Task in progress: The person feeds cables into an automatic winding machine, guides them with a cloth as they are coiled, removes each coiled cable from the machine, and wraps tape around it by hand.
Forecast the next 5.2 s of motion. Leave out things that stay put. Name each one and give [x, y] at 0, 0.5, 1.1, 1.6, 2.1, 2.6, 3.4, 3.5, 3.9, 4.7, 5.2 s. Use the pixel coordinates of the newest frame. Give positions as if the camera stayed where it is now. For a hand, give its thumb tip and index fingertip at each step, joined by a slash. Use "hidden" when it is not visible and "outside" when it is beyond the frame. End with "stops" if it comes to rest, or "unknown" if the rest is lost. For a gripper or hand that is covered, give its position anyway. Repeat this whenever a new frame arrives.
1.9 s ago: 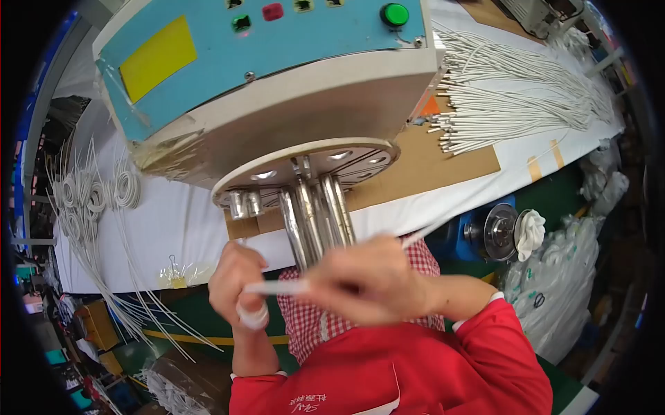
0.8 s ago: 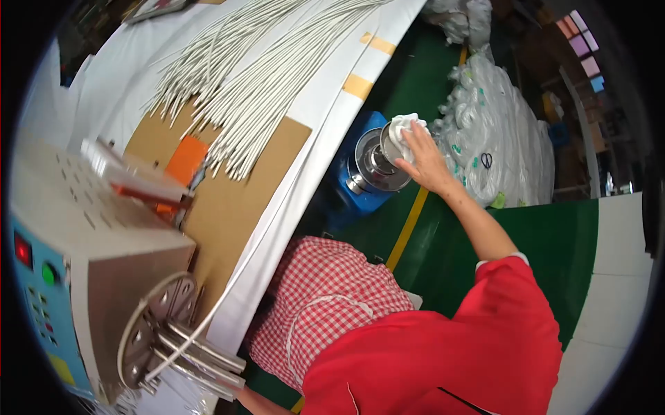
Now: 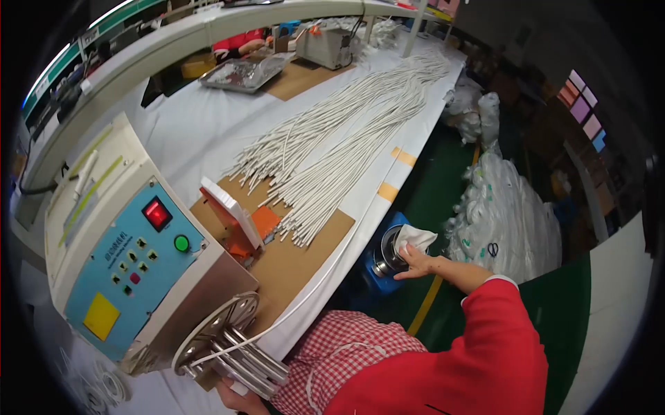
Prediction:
white cable: [310, 293] [310, 293] [310, 293] [310, 293] [310, 293] [310, 293] [310, 296] [256, 335] [249, 358] [254, 364] [254, 365]
white cloth: [414, 241] [420, 238] [428, 240] [413, 244] [410, 239] [407, 238] [247, 342] [270, 333] [272, 344] [269, 331] [264, 341]
left hand: [232, 377]/[232, 379] [222, 377]/[225, 376] [233, 374]/[223, 375] [235, 374]/[226, 372] [232, 374]/[231, 380] [223, 404]/[232, 406] [217, 331]/[205, 323] [210, 290]/[197, 270] [208, 364]/[189, 354] [227, 407]/[230, 399] [230, 402]/[233, 396]
right hand: [397, 280]/[401, 248] [434, 219]/[441, 215] [416, 270]/[418, 244] [403, 276]/[406, 247] [406, 253]/[406, 242] [409, 249]/[409, 243] [272, 341]/[253, 338] [294, 331]/[274, 328] [298, 334]/[275, 338] [285, 326]/[267, 328] [281, 344]/[262, 338]

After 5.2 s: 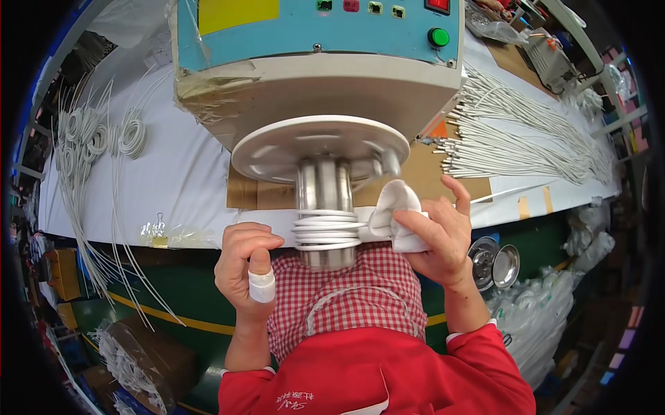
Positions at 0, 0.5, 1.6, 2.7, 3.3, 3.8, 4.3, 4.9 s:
white cable: [326, 230] [322, 233] [253, 235] [216, 247] [247, 249] [276, 234] [285, 221] [373, 296]
white cloth: [397, 216] [391, 225] [535, 197] [513, 263] stops
left hand: [266, 247]/[273, 243] [270, 238]/[270, 227] [335, 244]/[324, 237] [279, 233]/[317, 191] [269, 239]/[285, 210] [383, 253]/[356, 193] [384, 264]/[372, 214] [399, 298]/[398, 267]
right hand: [390, 237]/[396, 211] [384, 241]/[388, 220] [545, 195]/[553, 187] [348, 256]/[352, 216] [365, 251]/[355, 205] [372, 241]/[368, 177] [374, 232]/[338, 221] [392, 287]/[393, 240]

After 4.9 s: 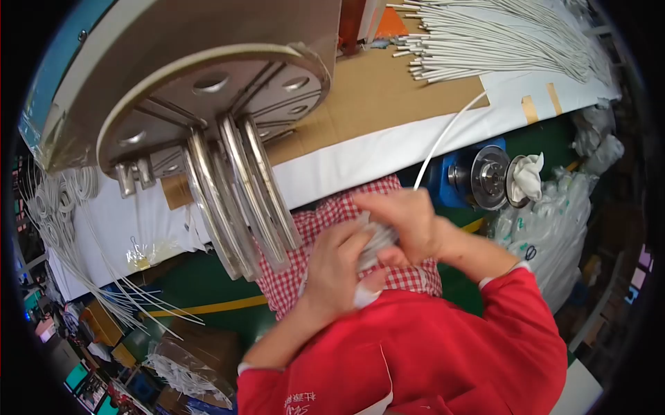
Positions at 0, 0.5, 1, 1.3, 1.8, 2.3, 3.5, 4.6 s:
white cable: [374, 239] [379, 161] [370, 148] [375, 152] [377, 207] [391, 202] [395, 224] [382, 186]
strip of white tape: hidden hidden hidden hidden hidden hidden outside [377, 220]
left hand: [382, 266]/[369, 230] [388, 150]/[376, 144] [353, 120]/[359, 148] [365, 130]/[361, 151] [360, 185]/[350, 205] [375, 189]/[361, 199] [392, 202]/[399, 183] [341, 153]/[341, 126]
right hand: [364, 262]/[352, 196] [379, 129]/[378, 91] [375, 125]/[365, 104] [375, 119]/[361, 95] [379, 162]/[366, 156] outside outside [390, 239]/[368, 225]

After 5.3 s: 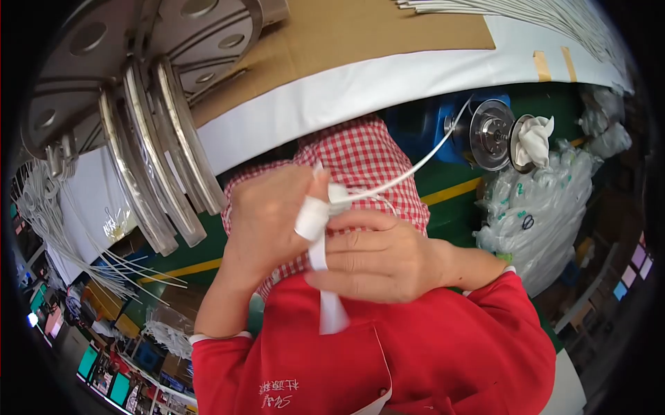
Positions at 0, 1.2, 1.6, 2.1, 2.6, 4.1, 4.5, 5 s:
white cable: [335, 199] [275, 226] [395, 220] [353, 228] [285, 242] [488, 261] [437, 257] [414, 331]
strip of white tape: [324, 275] [346, 211] [337, 222] [337, 253] [333, 202] [435, 305] [407, 246] [364, 167]
left hand: [326, 175]/[307, 194] [352, 258]/[326, 242] [357, 279]/[328, 254] [346, 275]/[327, 258] [326, 164]/[333, 215] [428, 317]/[392, 242] [342, 209]/[334, 228] [315, 257]/[322, 246]
right hand: [336, 275]/[315, 271] [330, 237]/[336, 229] [333, 236]/[349, 237] [333, 198]/[322, 196] [340, 219]/[341, 209] [484, 183]/[416, 167] [380, 237]/[370, 157] [400, 173]/[360, 136]

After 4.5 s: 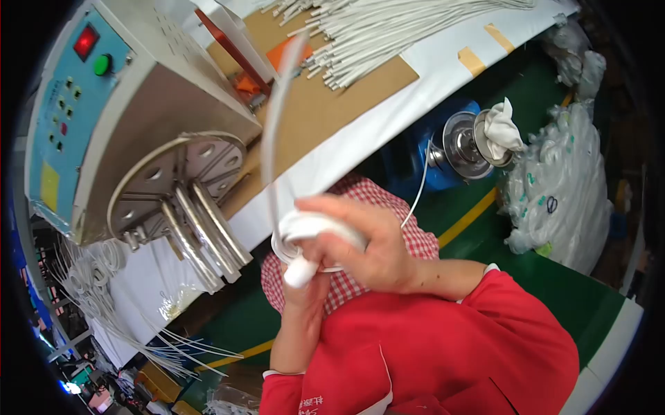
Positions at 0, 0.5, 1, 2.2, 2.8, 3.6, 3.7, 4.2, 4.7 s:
white cable: [317, 237] [324, 264] [276, 317] [94, 257] stops
strip of white tape: [351, 251] [317, 215] [326, 248] hidden hidden hidden hidden hidden hidden
white cable: hidden hidden hidden hidden hidden outside [425, 11] [430, 36] [451, 16]
left hand: [314, 243]/[318, 258] [302, 273]/[316, 273] [344, 299]/[338, 274] [137, 321]/[128, 317] [170, 280]/[161, 277] [175, 288]/[165, 288] [174, 289]/[164, 288] [155, 278]/[153, 271] [165, 299]/[167, 293]
right hand: [319, 246]/[304, 208] [340, 211]/[311, 199] [327, 265]/[298, 251] [320, 248]/[314, 239] [380, 3]/outside [443, 9]/[453, 13] [429, 18]/[438, 20] [430, 44]/[434, 47] [456, 21]/[450, 12]

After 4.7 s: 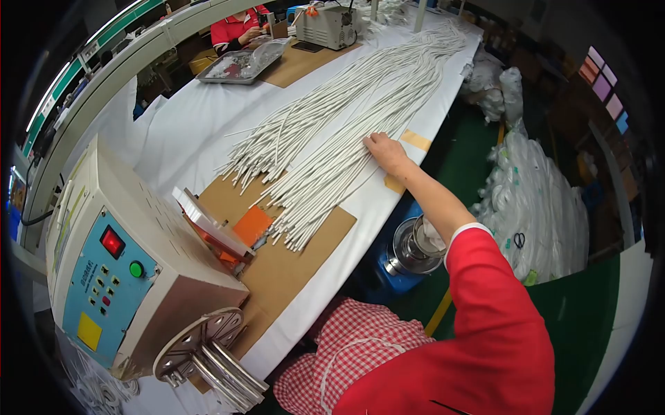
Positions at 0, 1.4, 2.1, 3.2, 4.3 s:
white cloth: [431, 234] [431, 234] [431, 234] [431, 210] [260, 364]
white cable: [369, 150] [266, 373] [220, 337] [242, 315] [242, 376]
left hand: outside outside [179, 383]/[197, 386] [190, 387]/[184, 378] [170, 343]/[153, 333]
right hand: [375, 149]/[369, 143] outside [184, 367]/[192, 362] [438, 215]/[431, 201] [277, 355]/[252, 350]

